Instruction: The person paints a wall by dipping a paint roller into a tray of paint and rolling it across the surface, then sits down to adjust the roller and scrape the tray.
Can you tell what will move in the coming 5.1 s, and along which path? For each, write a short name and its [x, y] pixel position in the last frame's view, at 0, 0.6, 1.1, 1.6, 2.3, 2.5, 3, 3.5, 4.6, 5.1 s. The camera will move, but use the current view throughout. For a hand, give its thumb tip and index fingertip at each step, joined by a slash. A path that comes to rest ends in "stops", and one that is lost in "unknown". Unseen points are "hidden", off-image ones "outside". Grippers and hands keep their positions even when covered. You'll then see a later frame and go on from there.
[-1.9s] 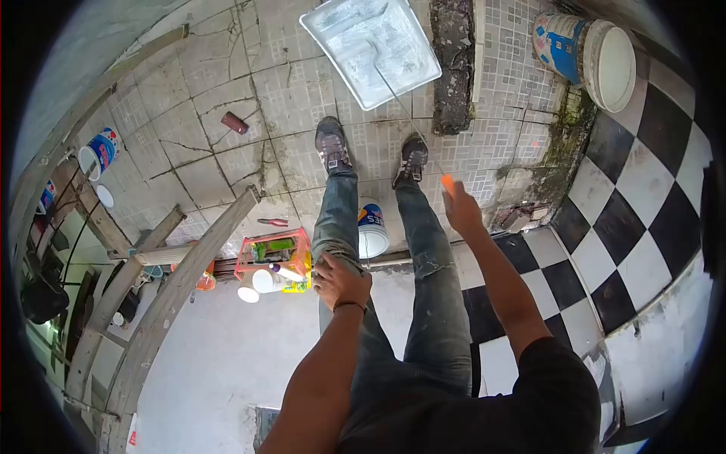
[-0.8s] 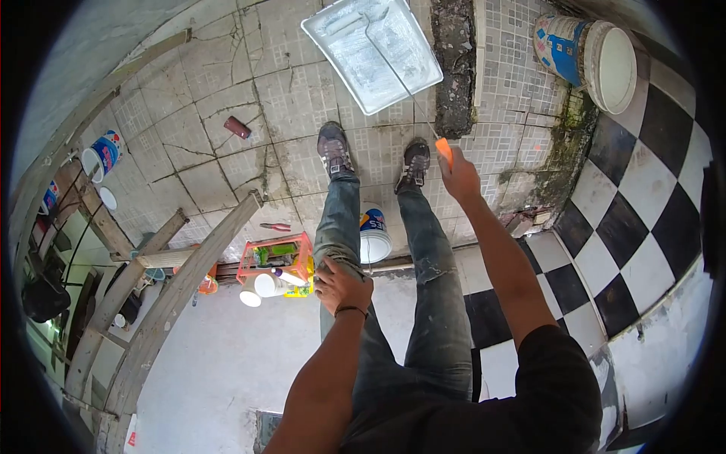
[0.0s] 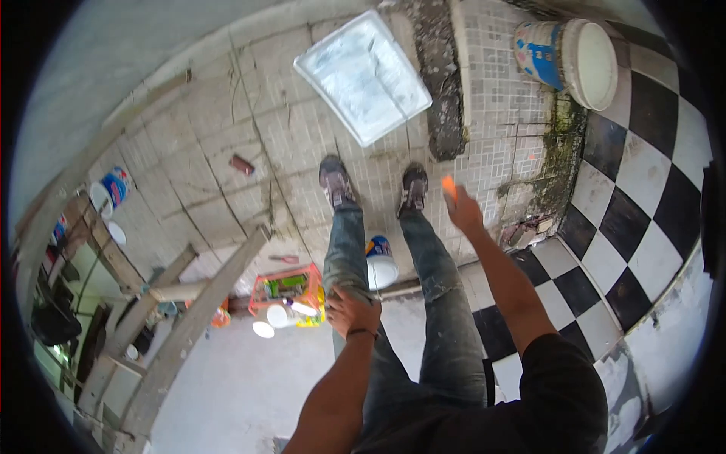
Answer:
long paint roller with orange handle: [402, 112] [412, 94] [417, 22] [420, 18] [425, 33] [424, 30] [424, 19] [408, 48] [416, 48] [443, 30]
right hand: [447, 195]/[457, 192] [438, 209]/[444, 209] [434, 149]/[439, 147] [436, 153]/[441, 151] [443, 152]/[449, 149] [438, 148]/[444, 145] [437, 138]/[444, 136] [419, 139]/[426, 140] [432, 149]/[436, 150] [455, 192]/[455, 188]

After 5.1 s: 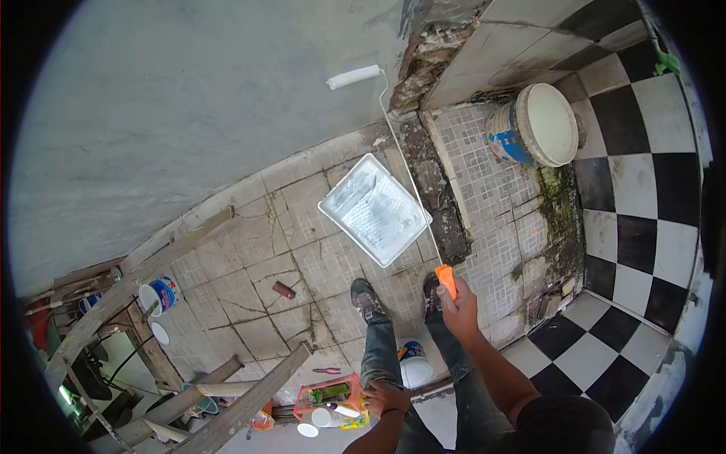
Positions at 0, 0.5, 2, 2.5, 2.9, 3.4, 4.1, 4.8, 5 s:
long paint roller with orange handle: [410, 173] [435, 157] [389, 147] [390, 132] [382, 163] [387, 188] [392, 186] [385, 190] [397, 194]
right hand: [442, 287]/[444, 284] [474, 336]/[476, 330] [406, 236]/[410, 238] [389, 195]/[395, 201] [397, 235]/[403, 237] [402, 247]/[409, 248] [415, 251]/[423, 250] [397, 233]/[406, 238] [416, 239]/[422, 244]

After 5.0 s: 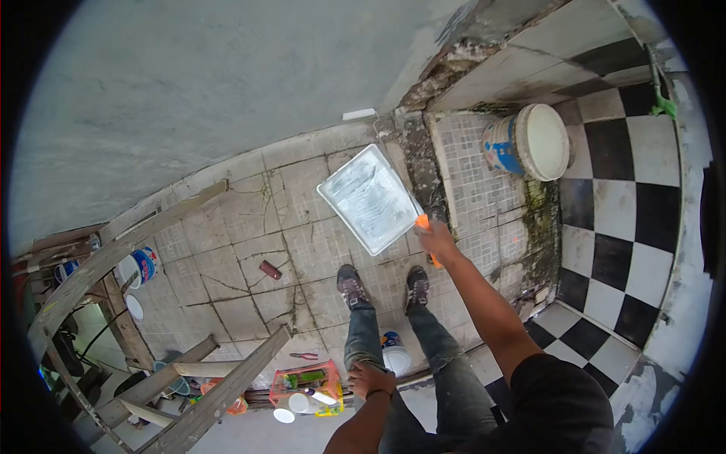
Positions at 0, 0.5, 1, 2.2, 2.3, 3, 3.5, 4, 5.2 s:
long paint roller with orange handle: [403, 185] [467, 180] [536, 131] [405, 129] [406, 121] [383, 141] [384, 122] [379, 177] [428, 177]
right hand: [416, 229]/[421, 234] [491, 288]/[495, 294] [533, 335]/[532, 326] [410, 227]/[416, 221] [409, 224]/[416, 218] [390, 228]/[396, 223] [386, 206]/[391, 204] [391, 243]/[398, 239] [452, 274]/[455, 273]

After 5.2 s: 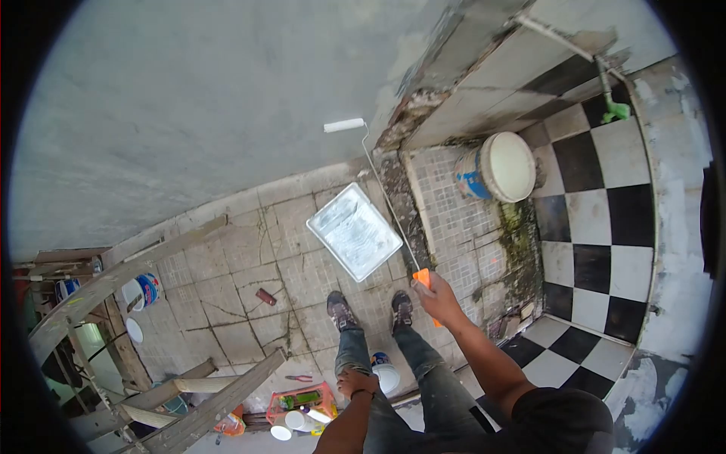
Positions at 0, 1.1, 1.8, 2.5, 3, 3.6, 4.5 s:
long paint roller with orange handle: [391, 208] [457, 158] [416, 200] [440, 97] [396, 172] [398, 63] [405, 215]
left hand: [372, 376]/[344, 372] [305, 394]/[293, 388] [311, 410]/[290, 398] [305, 400]/[282, 385] [271, 401]/[252, 386] [271, 381]/[250, 365] [340, 375]/[316, 361]
right hand: [415, 284]/[419, 284] [468, 314]/[475, 305] [434, 295]/[440, 290] [452, 265]/[457, 254] [420, 287]/[424, 279] [427, 226]/[436, 217] [415, 274]/[424, 270]

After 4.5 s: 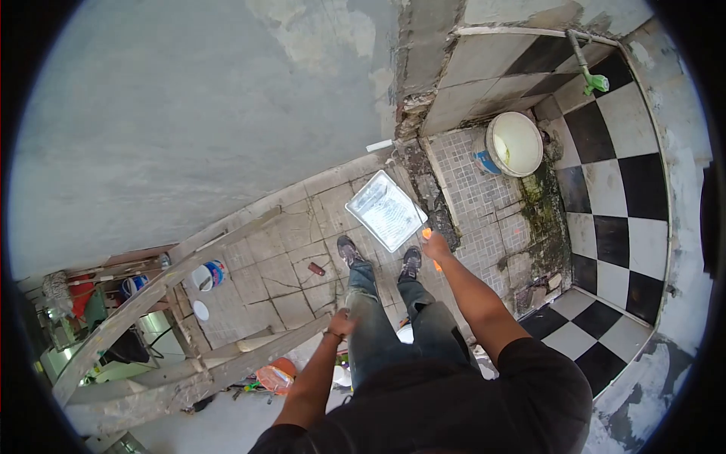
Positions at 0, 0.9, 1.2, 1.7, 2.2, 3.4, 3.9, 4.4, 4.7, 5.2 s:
long paint roller with orange handle: [410, 195] [409, 180] [400, 176] [409, 178] [406, 173] [419, 163] [418, 160] [414, 173] [417, 168] [434, 166]
left hand: [361, 319]/[346, 310] [379, 309]/[347, 297] [378, 311]/[349, 299] [381, 308]/[352, 299] [383, 310]/[353, 300] [371, 303]/[352, 296] [358, 324]/[361, 330] [359, 326]/[359, 327] [359, 323]/[356, 326] [350, 327]/[348, 327]
right hand: [419, 241]/[429, 238] [424, 210]/[434, 214] [408, 201]/[417, 208] [430, 214]/[433, 217] [417, 200]/[421, 204] [442, 196]/[443, 202] [434, 187]/[438, 190] [427, 207]/[428, 210] [431, 203]/[433, 207] [452, 207]/[452, 212]

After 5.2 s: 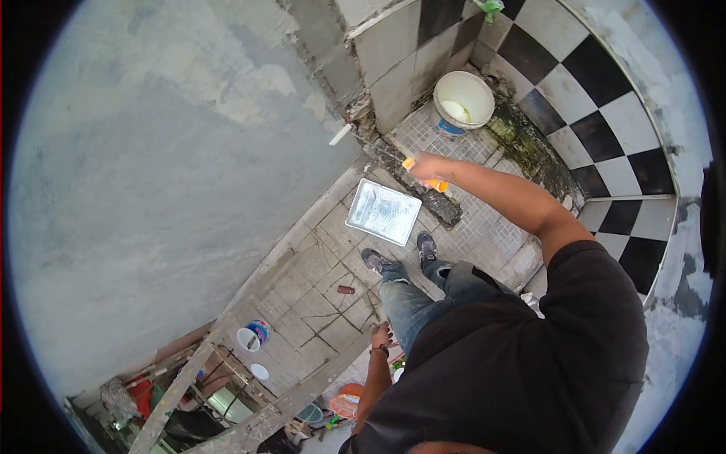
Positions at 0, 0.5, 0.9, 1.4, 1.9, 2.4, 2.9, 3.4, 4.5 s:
long paint roller with orange handle: [383, 151] [372, 155] [402, 181] [431, 225] [413, 210] [404, 204] [418, 210] [395, 204] [379, 162]
left hand: [386, 321]/[386, 324] [397, 312]/[390, 319] [397, 305]/[390, 305] [390, 340]/[385, 343] [384, 306]/[375, 312] [379, 253]/[372, 259] [381, 252]/[374, 255] stops
right hand: [415, 176]/[417, 180] [395, 176]/[397, 178] [431, 217]/[435, 215] [459, 252]/[464, 252] [445, 230]/[447, 222] [435, 215]/[437, 209] [453, 220]/[455, 215] [428, 218]/[429, 213] [410, 204]/[415, 199]

